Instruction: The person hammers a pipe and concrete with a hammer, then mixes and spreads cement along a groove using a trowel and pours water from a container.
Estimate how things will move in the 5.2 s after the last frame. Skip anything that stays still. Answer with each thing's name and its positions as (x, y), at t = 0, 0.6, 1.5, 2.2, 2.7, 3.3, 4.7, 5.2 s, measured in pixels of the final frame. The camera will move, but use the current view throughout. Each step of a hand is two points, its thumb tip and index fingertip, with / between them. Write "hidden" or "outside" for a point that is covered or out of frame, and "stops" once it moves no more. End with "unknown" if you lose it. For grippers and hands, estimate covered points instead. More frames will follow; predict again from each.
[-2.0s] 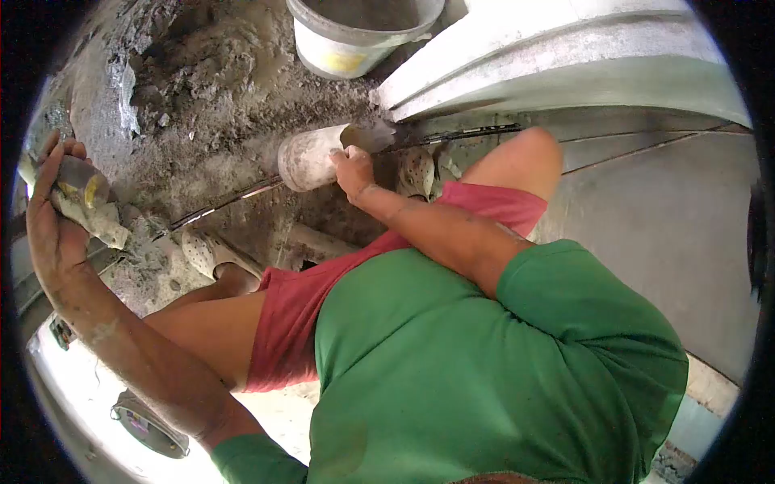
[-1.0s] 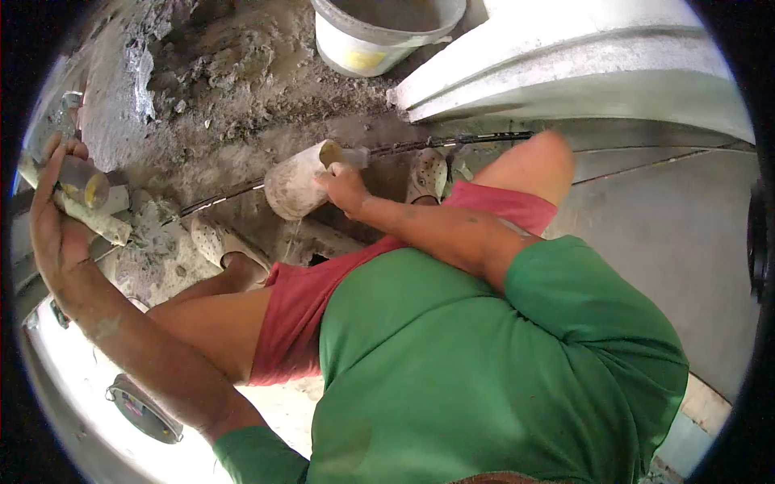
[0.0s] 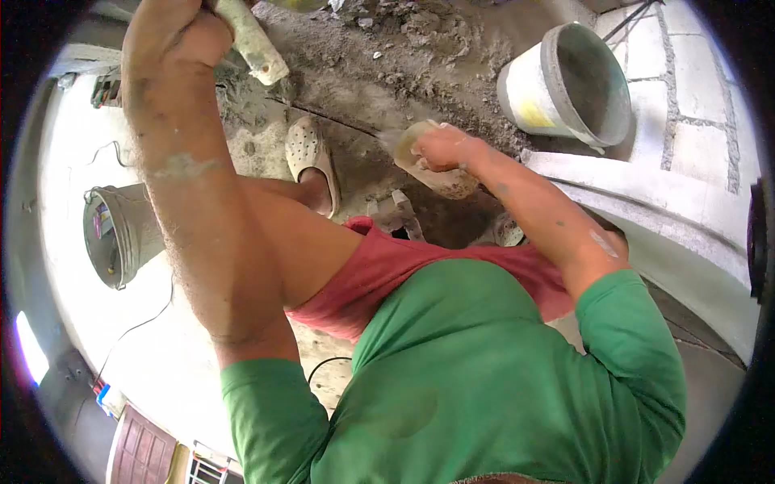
cream plastic water dipper: (434, 162) (484, 184) (459, 145) (492, 197) (494, 213) (515, 213) (605, 104) (598, 97)
pointed trowel with yellow and black handle: (291, 4) hidden hidden outside outside outside outside (490, 2)
cement-stained tool with long pale handle: (248, 36) (292, 24) (258, 23) (264, 5) outside outside outside outside
right hand: (429, 165)/(426, 157) (481, 186)/(486, 178) (458, 153)/(465, 143) (487, 187)/(493, 180) (495, 200)/(501, 195) (530, 205)/(537, 203) (675, 124)/(677, 125) (528, 37)/(510, 23)

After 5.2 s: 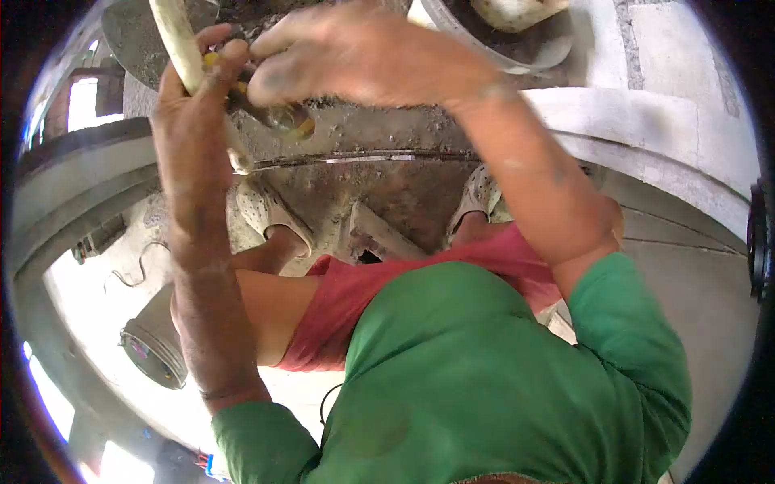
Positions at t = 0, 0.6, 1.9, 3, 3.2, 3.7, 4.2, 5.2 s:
pointed trowel with yellow and black handle: (224, 80) (431, 105) (311, 38) (306, 87) (260, 113) (347, 64) (297, 48) (224, 147)
cement-stained tool with long pale handle: (188, 60) (205, 241) (61, 298) (83, 316) (87, 319) (99, 311) (100, 289) (65, 265)
left hand: (239, 46)/(230, 34) (187, 152)/(170, 81) (34, 274)/(35, 239) (51, 325)/(43, 290) (55, 327)/(45, 290) (63, 292)/(57, 280) (65, 263)/(62, 260) (72, 250)/(70, 243)
right hand: (274, 102)/(273, 68) (396, 65)/(407, 56) (347, 58)/(362, 54) (318, 117)/(321, 117) (272, 137)/(278, 135) (352, 89)/(359, 94) (296, 52)/(303, 57) (244, 144)/(249, 137)

